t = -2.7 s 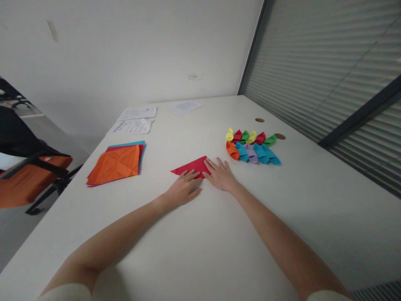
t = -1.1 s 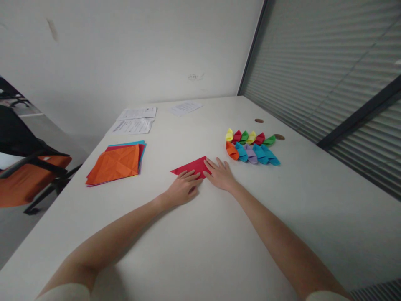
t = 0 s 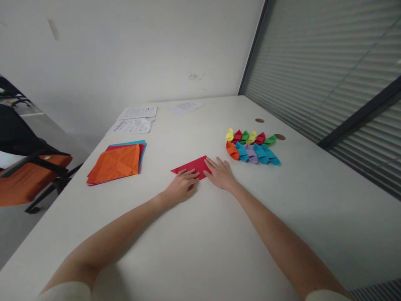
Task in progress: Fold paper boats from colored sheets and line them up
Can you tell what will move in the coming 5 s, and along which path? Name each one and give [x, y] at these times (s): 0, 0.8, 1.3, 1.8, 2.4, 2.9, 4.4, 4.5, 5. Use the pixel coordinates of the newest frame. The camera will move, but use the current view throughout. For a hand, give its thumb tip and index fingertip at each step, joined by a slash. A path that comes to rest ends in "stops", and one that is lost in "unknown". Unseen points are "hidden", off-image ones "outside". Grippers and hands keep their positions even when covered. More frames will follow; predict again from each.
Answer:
left hand: [194, 186]/[201, 183] [196, 187]/[203, 179] [195, 188]/[203, 182] [195, 188]/[204, 181] [196, 188]/[205, 180] [195, 187]/[202, 179] [194, 178]/[195, 172] [193, 176]/[195, 174] [192, 174]/[194, 172]

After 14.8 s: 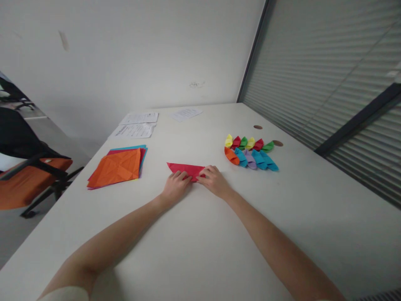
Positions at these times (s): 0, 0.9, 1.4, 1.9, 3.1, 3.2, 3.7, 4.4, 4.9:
red paper sheet: [189, 171] [190, 164] [194, 172] [192, 172] [193, 170] [193, 170] [195, 172] [199, 173] [200, 176]
left hand: [189, 183]/[191, 181] [181, 164]/[172, 152] [188, 180]/[192, 174] [187, 179]/[191, 175] [194, 184]/[197, 177] [195, 184]/[196, 176] [199, 197]/[200, 182] [200, 201]/[203, 186] [200, 202]/[202, 190]
right hand: [197, 182]/[196, 180] [203, 170]/[209, 152] [203, 173]/[198, 172] [207, 179]/[198, 179] [204, 181]/[197, 179] [204, 179]/[198, 177] [205, 170]/[205, 175] [206, 168]/[206, 172] [208, 169]/[207, 172]

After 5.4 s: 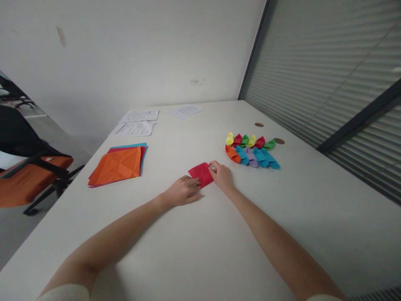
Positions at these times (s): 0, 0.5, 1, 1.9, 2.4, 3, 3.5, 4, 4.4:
left hand: [201, 196]/[201, 193] [200, 194]/[201, 192] [199, 191]/[199, 191] [198, 190]/[199, 191] [197, 190]/[199, 191] [198, 190]/[199, 191] [198, 189]/[200, 185] [196, 184]/[199, 177] [198, 186]/[199, 177]
right hand: [210, 168]/[208, 167] [208, 168]/[207, 168] [201, 173]/[206, 165] [202, 172]/[206, 164] [202, 172]/[206, 164] [202, 172]/[206, 164] [202, 173]/[205, 164] [200, 176]/[202, 166] [199, 178]/[202, 166]

